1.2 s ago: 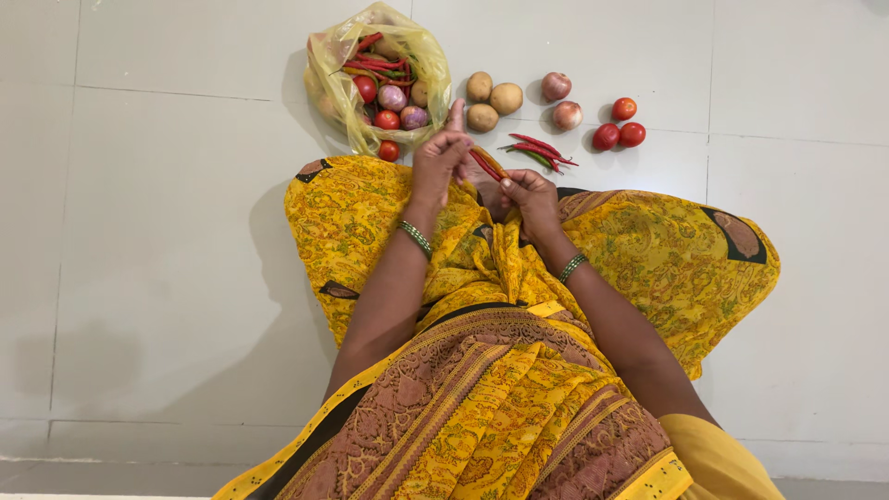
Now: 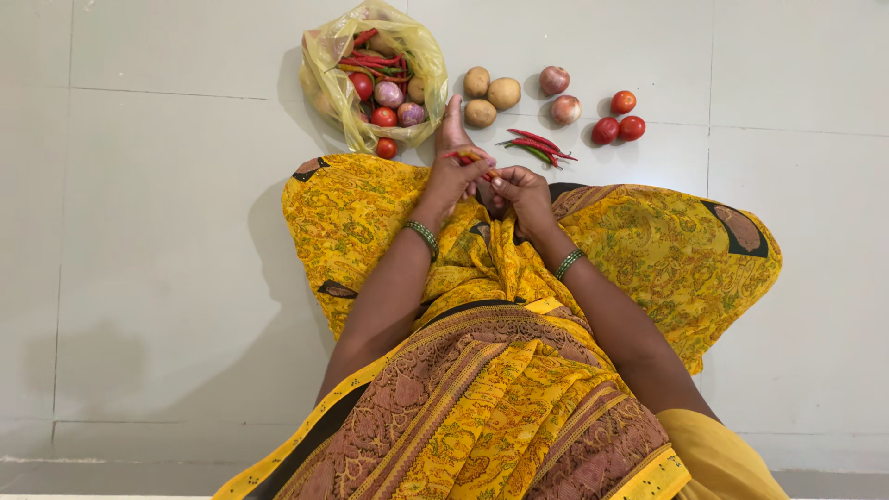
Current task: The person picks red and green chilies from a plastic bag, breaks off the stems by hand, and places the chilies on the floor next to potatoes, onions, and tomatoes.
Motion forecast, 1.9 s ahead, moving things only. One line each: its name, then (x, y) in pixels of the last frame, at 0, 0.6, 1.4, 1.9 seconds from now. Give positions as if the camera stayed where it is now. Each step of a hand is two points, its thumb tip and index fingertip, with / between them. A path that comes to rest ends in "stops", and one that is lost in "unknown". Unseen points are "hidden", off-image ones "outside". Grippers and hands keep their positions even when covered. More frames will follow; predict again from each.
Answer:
left hand: (490, 163)/(488, 161) (494, 168)/(466, 114) (489, 166)/(473, 134) (474, 159)/(473, 156)

